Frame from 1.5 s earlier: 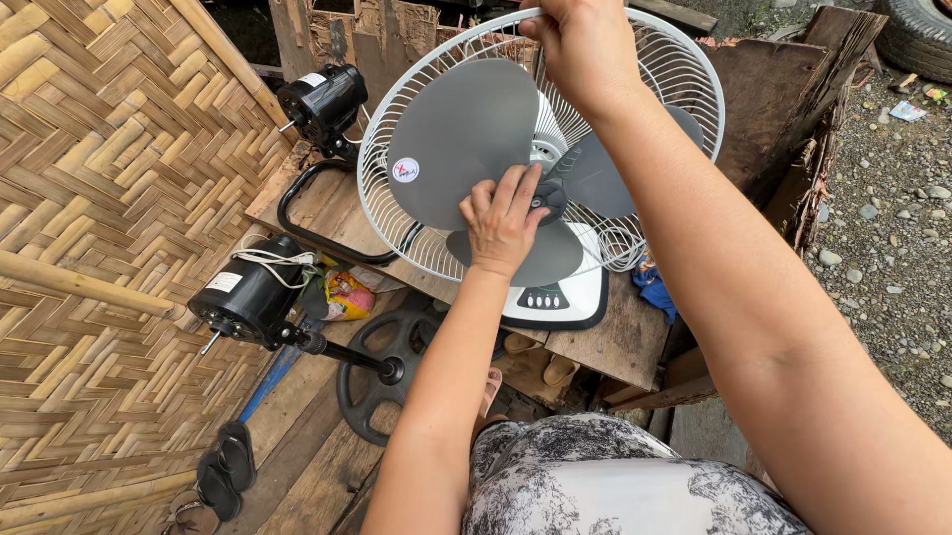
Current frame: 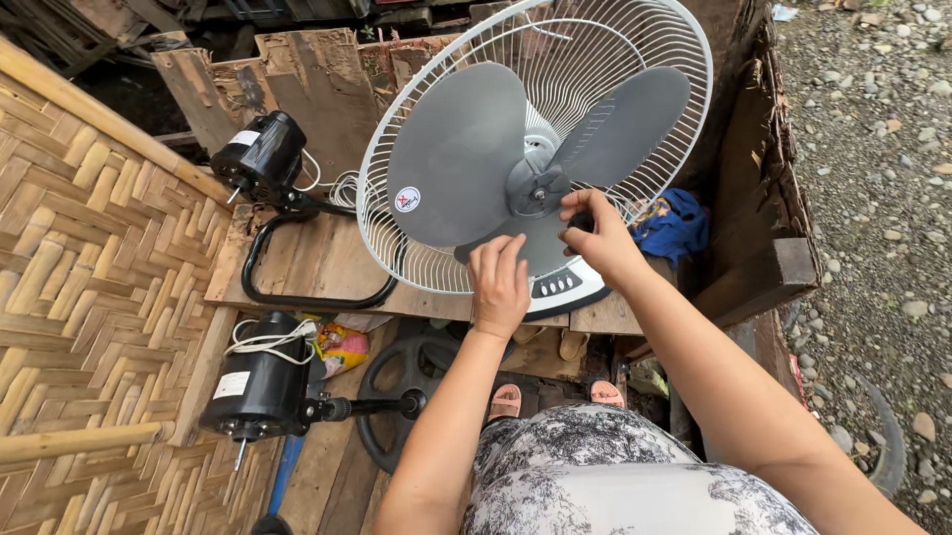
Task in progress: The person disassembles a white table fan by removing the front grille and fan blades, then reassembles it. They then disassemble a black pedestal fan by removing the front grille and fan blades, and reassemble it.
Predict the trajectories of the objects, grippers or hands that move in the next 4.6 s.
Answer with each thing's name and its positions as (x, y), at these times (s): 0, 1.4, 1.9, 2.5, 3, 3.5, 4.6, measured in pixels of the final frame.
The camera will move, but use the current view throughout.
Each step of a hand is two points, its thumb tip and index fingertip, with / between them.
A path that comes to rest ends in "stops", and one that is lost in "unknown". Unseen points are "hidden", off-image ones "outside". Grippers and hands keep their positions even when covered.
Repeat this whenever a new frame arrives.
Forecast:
gray three-blade fan propeller: (528, 171) (569, 179) stops
dark round blade cap: (580, 224) (593, 211) (593, 206) stops
left hand: (523, 264)/(521, 238) (548, 222)/(529, 215) (559, 213)/(535, 198) (558, 214)/(533, 212) stops
right hand: (563, 238)/(564, 208) (583, 228)/(613, 197) (586, 220)/(607, 198) (587, 209)/(607, 205) (598, 200)/(595, 224) (586, 218)/(607, 201) (606, 198)/(597, 219)

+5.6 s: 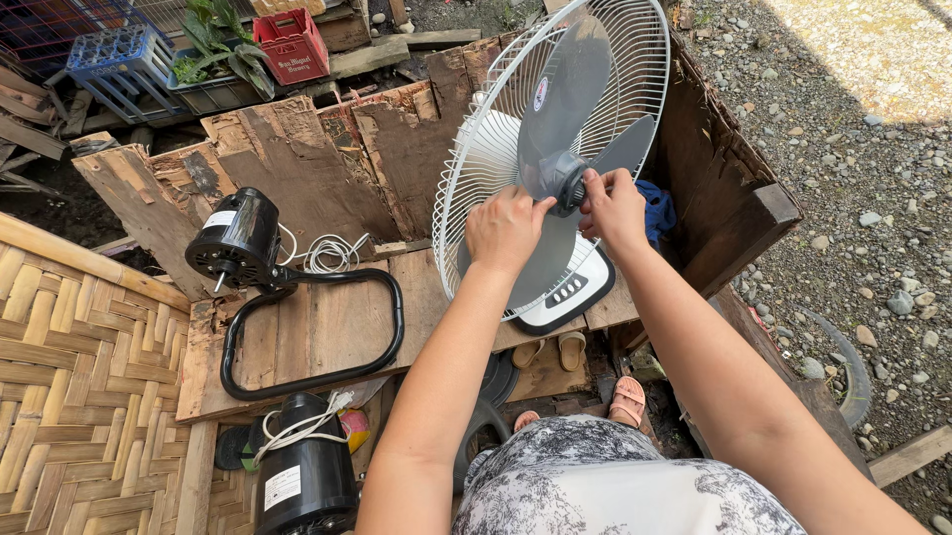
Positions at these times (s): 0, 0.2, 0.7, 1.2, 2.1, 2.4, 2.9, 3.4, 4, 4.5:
right hand: (585, 173)/(592, 191) (575, 199)/(587, 187) (573, 196)/(588, 191) (574, 191)/(587, 195) (589, 177)/(584, 197) (576, 204)/(590, 183) (571, 207)/(587, 183) (581, 216)/(593, 179) (577, 183)/(590, 186) (578, 198)/(592, 178)

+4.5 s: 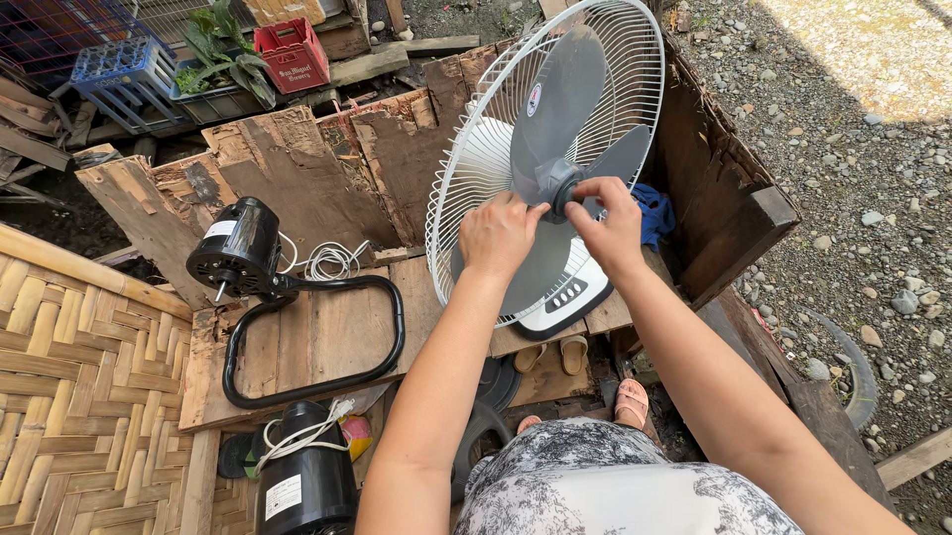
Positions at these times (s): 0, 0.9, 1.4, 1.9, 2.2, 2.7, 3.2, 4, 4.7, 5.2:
gray three-blade fan propeller: (550, 172) (552, 174) (550, 170) (544, 171) (544, 169) (545, 166) (542, 154) (550, 164) (552, 186) (555, 187)
right hand: (574, 204)/(587, 184) (562, 199)/(580, 194) (568, 179)/(565, 195) (568, 183)/(567, 199) (570, 189)/(575, 201) (565, 209)/(579, 225) (564, 221)/(579, 219) (575, 218)/(589, 220) (566, 234)/(586, 238) (576, 234)/(599, 218)

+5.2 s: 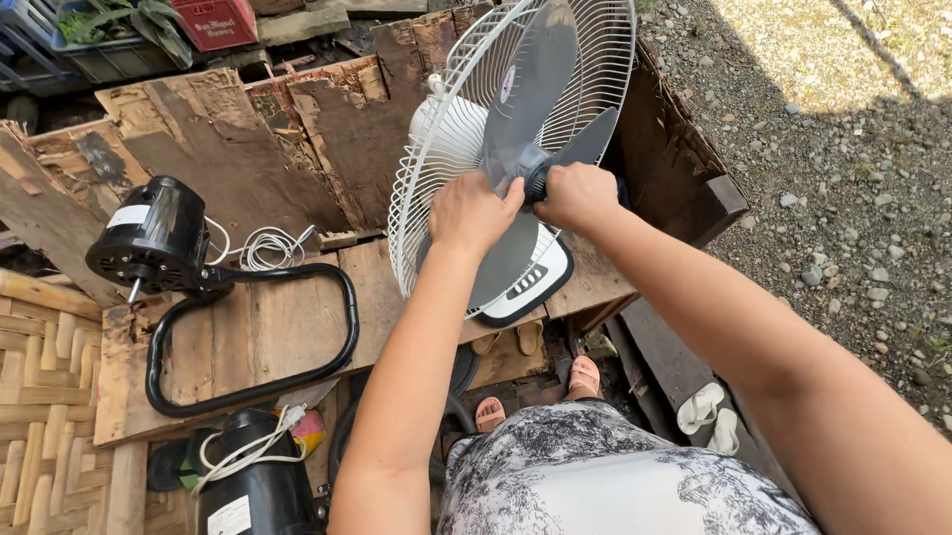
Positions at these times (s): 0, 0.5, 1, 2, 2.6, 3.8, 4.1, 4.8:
gray three-blade fan propeller: (524, 156) (521, 148) (538, 148) (510, 163) (520, 178) (671, 227) stops
dark round blade cap: (538, 181) (547, 167) (547, 167) (522, 183) (523, 202) stops
left hand: (520, 181)/(487, 195) (501, 239)/(499, 251) (542, 203)/(543, 173) (506, 170)/(506, 196) (474, 218)/(496, 227) outside outside outside
right hand: (538, 208)/(562, 193) (601, 251)/(608, 246) (568, 222)/(577, 203) (511, 218)/(540, 199) (545, 254)/(571, 252) outside outside outside

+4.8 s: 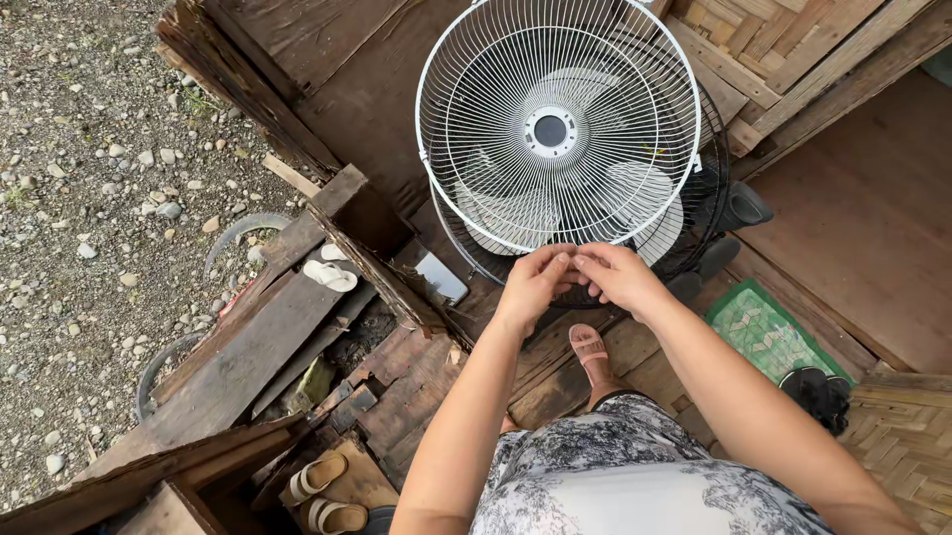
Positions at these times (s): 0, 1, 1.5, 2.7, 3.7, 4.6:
white front fan grille: (553, 125) (590, 86) (622, 73) (437, 331) (268, 455) outside
left hand: (564, 257)/(574, 250) (631, 186)/(632, 185) (661, 204)/(628, 178) (574, 287)/(567, 276) outside outside
right hand: (578, 262)/(571, 259) (665, 139)/(682, 117) (668, 149)/(655, 141) (532, 239)/(520, 240) (352, 328)/(366, 340) (183, 425)/(199, 437)

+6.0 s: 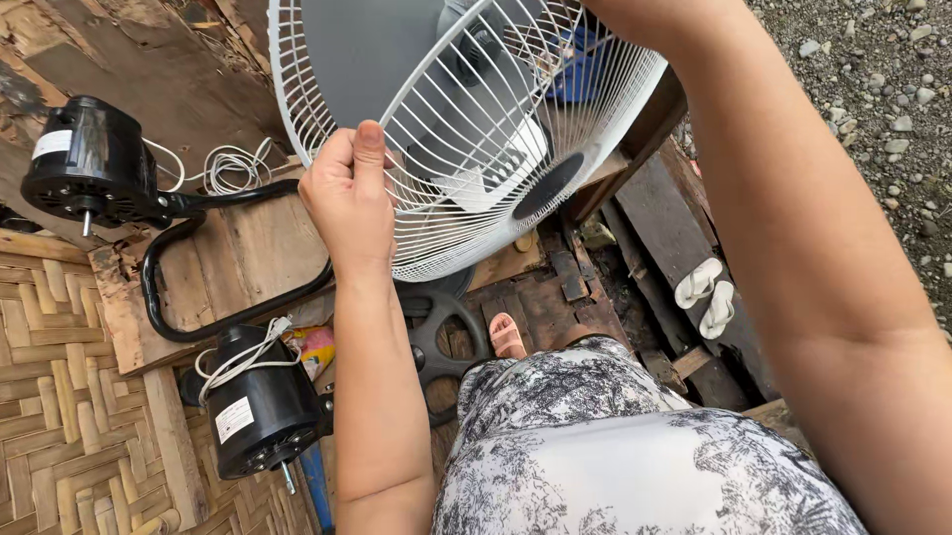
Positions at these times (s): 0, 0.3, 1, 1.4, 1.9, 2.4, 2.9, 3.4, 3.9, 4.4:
white front fan grille: (521, 134) (526, 121) (546, 125) (507, 123) (493, 125) (487, 126) (478, 135) (455, 145) (455, 135) (472, 142)
left hand: (366, 123)/(385, 168) (355, 115)/(379, 159) (317, 121)/(355, 163) (280, 102)/(278, 117) (276, 109)/(268, 109) (275, 97)/(269, 101) (269, 123)/(264, 130) (243, 157)/(237, 160) (271, 263)/(262, 253) (311, 279)/(311, 264)

